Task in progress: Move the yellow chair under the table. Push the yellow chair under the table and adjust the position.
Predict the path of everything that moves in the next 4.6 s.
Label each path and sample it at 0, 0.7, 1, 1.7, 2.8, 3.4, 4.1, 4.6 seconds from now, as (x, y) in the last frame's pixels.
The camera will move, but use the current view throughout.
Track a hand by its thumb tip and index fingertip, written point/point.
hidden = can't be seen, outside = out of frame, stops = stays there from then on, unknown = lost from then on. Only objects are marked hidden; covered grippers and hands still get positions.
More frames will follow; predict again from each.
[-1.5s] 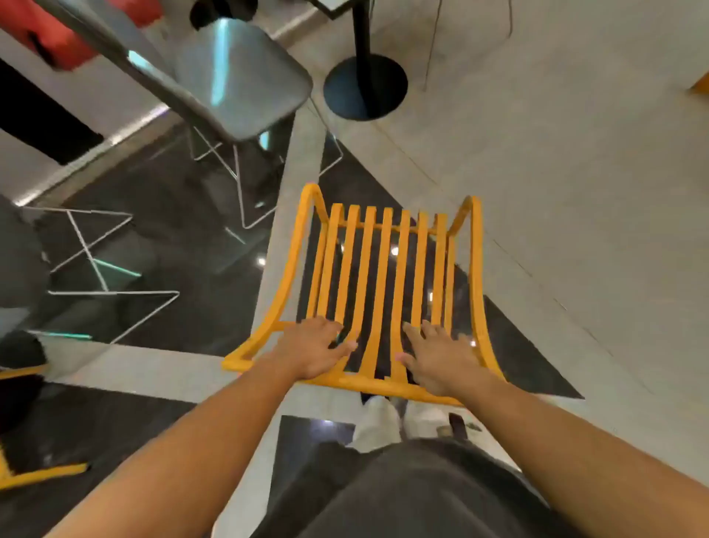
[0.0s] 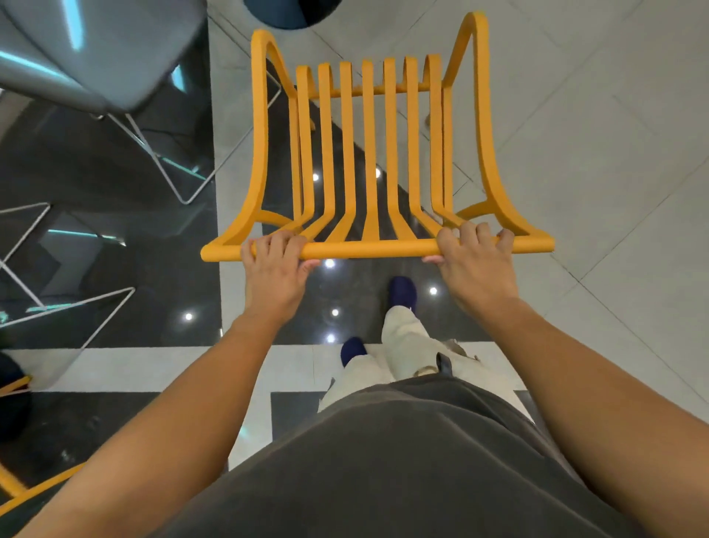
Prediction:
yellow slatted chair: (371, 172) (376, 22) outside outside outside outside outside outside
left hand: (313, 257)/(298, 245) (339, 115)/(315, 121) (341, 55)/(321, 63) outside outside outside outside outside
right hand: (439, 254)/(457, 242) (467, 69)/(478, 56) outside outside outside outside outside outside

